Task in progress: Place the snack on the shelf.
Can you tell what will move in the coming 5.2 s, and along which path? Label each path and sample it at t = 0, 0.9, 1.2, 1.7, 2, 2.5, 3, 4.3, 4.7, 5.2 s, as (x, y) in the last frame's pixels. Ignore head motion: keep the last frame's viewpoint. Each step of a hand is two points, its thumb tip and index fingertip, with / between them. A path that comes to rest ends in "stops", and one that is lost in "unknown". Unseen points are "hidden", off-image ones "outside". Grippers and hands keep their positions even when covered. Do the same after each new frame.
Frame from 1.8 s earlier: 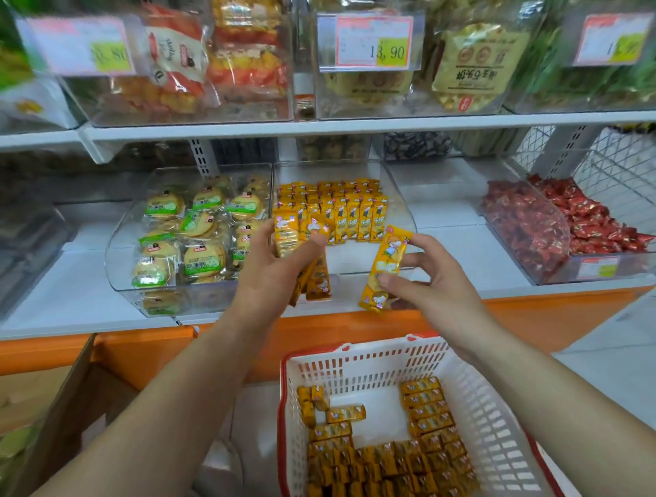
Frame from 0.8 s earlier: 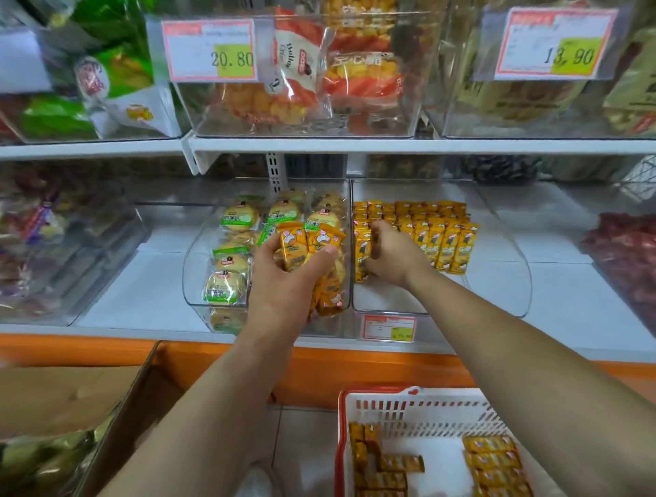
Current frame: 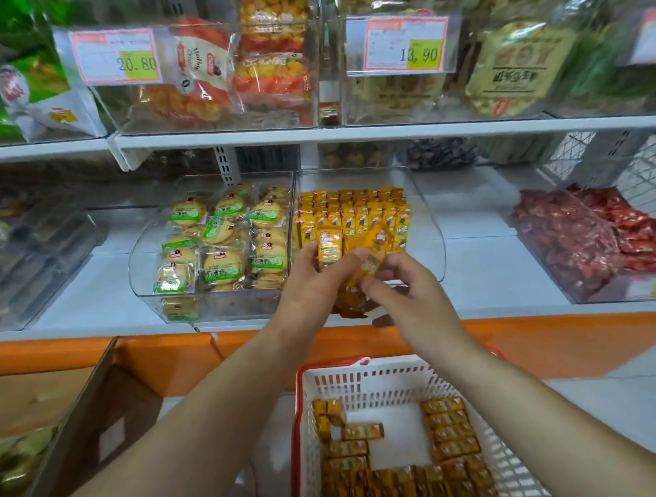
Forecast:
yellow snack packet: (367, 260) (384, 259) (360, 225) (322, 244) (324, 239) stops
yellow snack packet: (351, 297) (322, 268) (273, 259) (272, 258) (274, 262) (358, 277) (382, 285) (339, 238) stops
yellow snack packet: (330, 251) (297, 242) (252, 234) (255, 237) (255, 240) (331, 255) (350, 260) (314, 255) (347, 294) (358, 274)
left hand: (371, 243)/(338, 235) (324, 249)/(308, 243) (276, 241)/(261, 230) (273, 241)/(260, 230) (276, 243)/(264, 235) (351, 265)/(344, 259) (367, 271)/(356, 253) (323, 273)/(309, 234) (356, 302)/(345, 252) (366, 272)/(357, 248)
right hand: (359, 275)/(363, 266) (382, 257)/(387, 239) (355, 228)/(371, 201) (323, 238)/(324, 213) (334, 231)/(349, 207) (350, 289)/(357, 270) (364, 300)/(372, 265) (350, 240)/(345, 226) (364, 299)/(367, 296) (359, 252)/(353, 230)

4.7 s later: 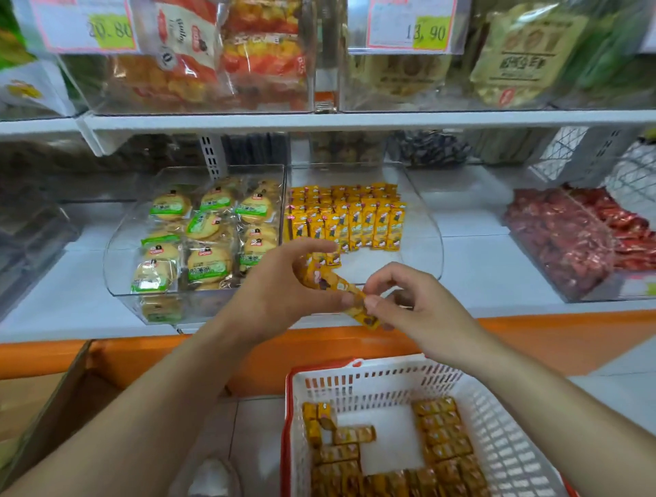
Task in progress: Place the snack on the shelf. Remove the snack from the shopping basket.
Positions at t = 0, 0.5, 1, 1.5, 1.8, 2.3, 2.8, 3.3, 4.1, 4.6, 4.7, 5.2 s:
yellow snack packet: (343, 293) (354, 272) (351, 231) (347, 236) stops
yellow snack packet: hidden hidden hidden hidden hidden hidden hidden hidden hidden (384, 444) (377, 450) (386, 428)
yellow snack packet: hidden hidden hidden hidden hidden hidden hidden hidden hidden (374, 449) (369, 452) (373, 435)
yellow snack packet: hidden hidden hidden hidden hidden hidden hidden hidden hidden (345, 436) (343, 436) (345, 417)
left hand: (354, 301)/(341, 248) (364, 269)/(355, 244) (316, 281)/(282, 246) (306, 275)/(271, 237) (321, 310)/(300, 276) (373, 472)/(355, 444) (343, 452)/(328, 432) (352, 437)/(343, 426) (361, 451)/(354, 442) (349, 439)/(337, 435) (355, 439)/(337, 436) (360, 427)/(337, 419)
right hand: (362, 297)/(365, 295) (356, 247)/(350, 225) (350, 227)/(351, 207) (350, 230)/(361, 205) (370, 289)/(371, 271) (398, 442)/(401, 425) (363, 442)/(362, 421) (361, 424)/(365, 437) (365, 439)/(378, 449) (372, 424)/(385, 444) (366, 428)/(376, 442) (368, 423)/(373, 415)

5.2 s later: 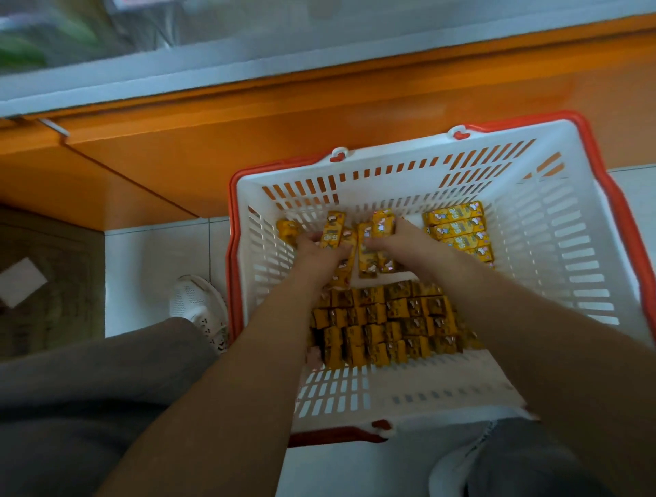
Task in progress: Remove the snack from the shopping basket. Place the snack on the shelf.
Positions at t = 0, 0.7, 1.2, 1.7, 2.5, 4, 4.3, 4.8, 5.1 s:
yellow snack packet: (384, 241) hidden hidden hidden outside outside stops
yellow snack packet: (367, 249) hidden hidden hidden hidden outside outside stops
yellow snack packet: (344, 258) (432, 152) (369, 5) hidden outside hidden outside outside hidden
yellow snack packet: (331, 233) outside hidden hidden hidden hidden hidden hidden hidden
left hand: (350, 242)/(322, 235) (555, 37)/(520, 24) unknown

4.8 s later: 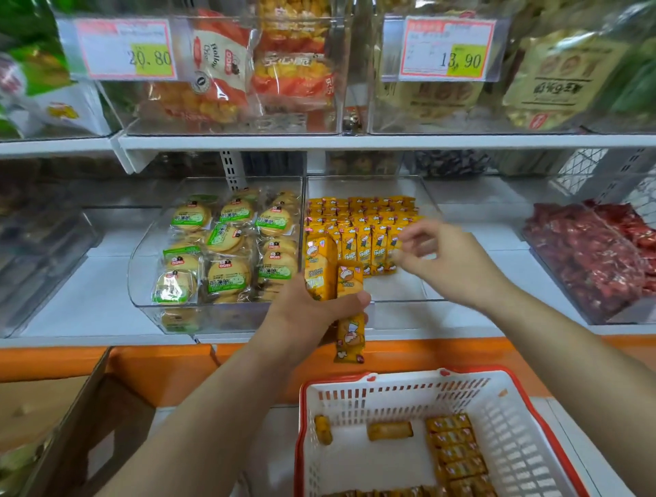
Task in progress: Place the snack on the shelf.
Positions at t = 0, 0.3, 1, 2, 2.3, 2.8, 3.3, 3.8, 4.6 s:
yellow snack packet: (351, 313) (402, 335) (431, 302) (413, 247) (420, 250) stops
yellow snack packet: (320, 268) (368, 301) (368, 289) (343, 273) (382, 293) (415, 314) (466, 281) (410, 237) (403, 249)
left hand: (368, 294)/(360, 285) (396, 299)/(403, 296) (395, 308)/(386, 299) (367, 287)/(359, 282) (406, 316)/(393, 307) (427, 304)/(408, 279) (430, 254)/(424, 246) (394, 246)/(389, 224) (374, 272)/(371, 205)
right hand: (392, 257)/(397, 243) (398, 363)/(402, 307) (454, 300)/(452, 269) (419, 230)/(411, 218) (418, 265)/(414, 243) (440, 347)/(437, 339) (480, 273)/(485, 251) (414, 229)/(406, 211) (396, 236)/(401, 218)

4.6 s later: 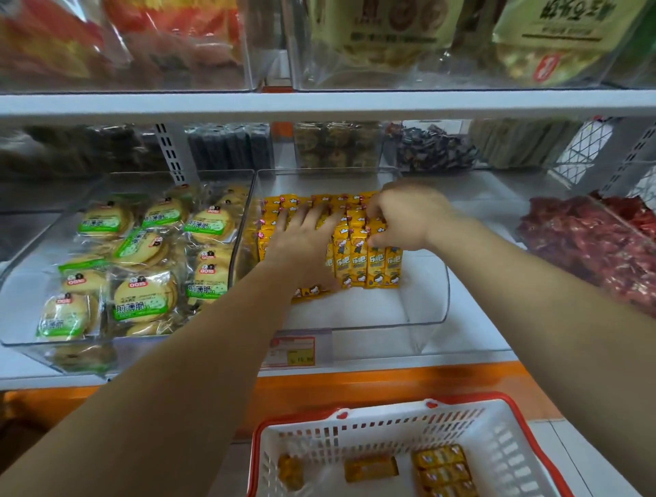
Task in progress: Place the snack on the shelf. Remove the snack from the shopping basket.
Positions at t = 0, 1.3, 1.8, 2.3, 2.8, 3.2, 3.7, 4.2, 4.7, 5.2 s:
yellow snack packet: (291, 471) (291, 471) (335, 476) (353, 481) (347, 479) (352, 484) (349, 484) (338, 481) (338, 491) (376, 450)
yellow snack packet: (371, 468) (371, 468) (375, 483) (371, 485) outside outside outside outside outside (410, 490)
yellow snack packet: hidden (442, 456) (442, 456) (442, 456) (427, 461) (403, 469) (391, 467) (379, 480) outside (453, 454)
yellow snack packet: hidden (450, 473) (450, 473) (450, 473) (426, 483) (407, 491) (396, 491) outside outside (448, 480)
left hand: (343, 284)/(338, 203) outside/(293, 493) (339, 482)/(322, 461) (362, 492)/(343, 484) (363, 494)/(348, 484) outside/(348, 483) outside/(343, 484) (354, 494)/(334, 486) outside (413, 477)/outside
right hand: (367, 240)/(373, 218) (391, 489)/(385, 458) outside/(385, 484) outside/(374, 487) (418, 461)/(419, 447) (422, 488)/(412, 451) outside/(405, 461) outside/(387, 474) outside (475, 493)/(440, 478)

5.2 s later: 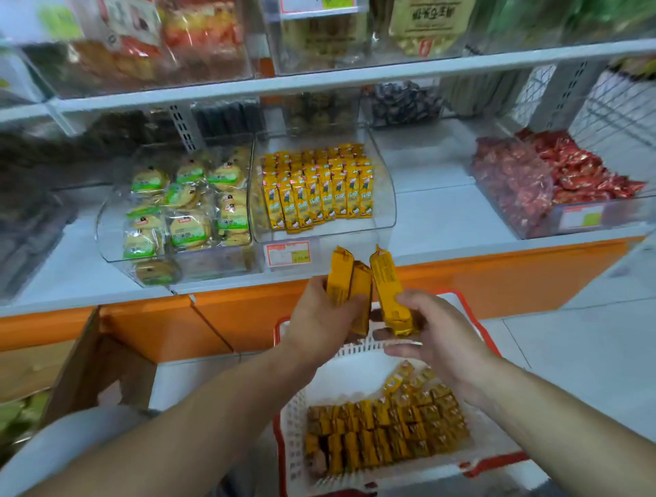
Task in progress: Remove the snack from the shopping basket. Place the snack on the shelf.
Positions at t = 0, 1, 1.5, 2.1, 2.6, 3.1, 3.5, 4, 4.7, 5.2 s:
yellow snack packet: (339, 277) (342, 265) (321, 250) (179, 207) (164, 209) (171, 210) (186, 213) (194, 212) (242, 215) (299, 227)
yellow snack packet: (360, 297) (362, 256) (339, 255) (197, 211) (182, 210) (188, 213) (201, 215) (209, 215) (257, 217) (308, 245)
yellow snack packet: (391, 291) (379, 268) (370, 268) (286, 210) (271, 212) (271, 214) (270, 205) stops
yellow snack packet: (383, 297) (363, 275) (341, 278) (205, 213) (187, 212) (195, 214) (208, 216) (216, 216) (266, 217) (333, 237)
left hand: (363, 295)/(363, 303) (354, 264)/(337, 252) (354, 258)/(335, 247) (215, 198)/(196, 196) (193, 196)/(188, 196) (206, 205)/(195, 206) (209, 206)/(209, 205) (219, 206)/(216, 206) (270, 215)/(268, 219) (330, 228)/(329, 219)
right hand: (396, 298)/(380, 299) (361, 276)/(371, 254) (370, 253)/(369, 254) (280, 194)/(287, 186) (272, 211)/(271, 188) (266, 226)/(262, 170) (268, 219)/(262, 169) (289, 222)/(277, 160) (280, 193)/(285, 186) (327, 211)/(337, 215)

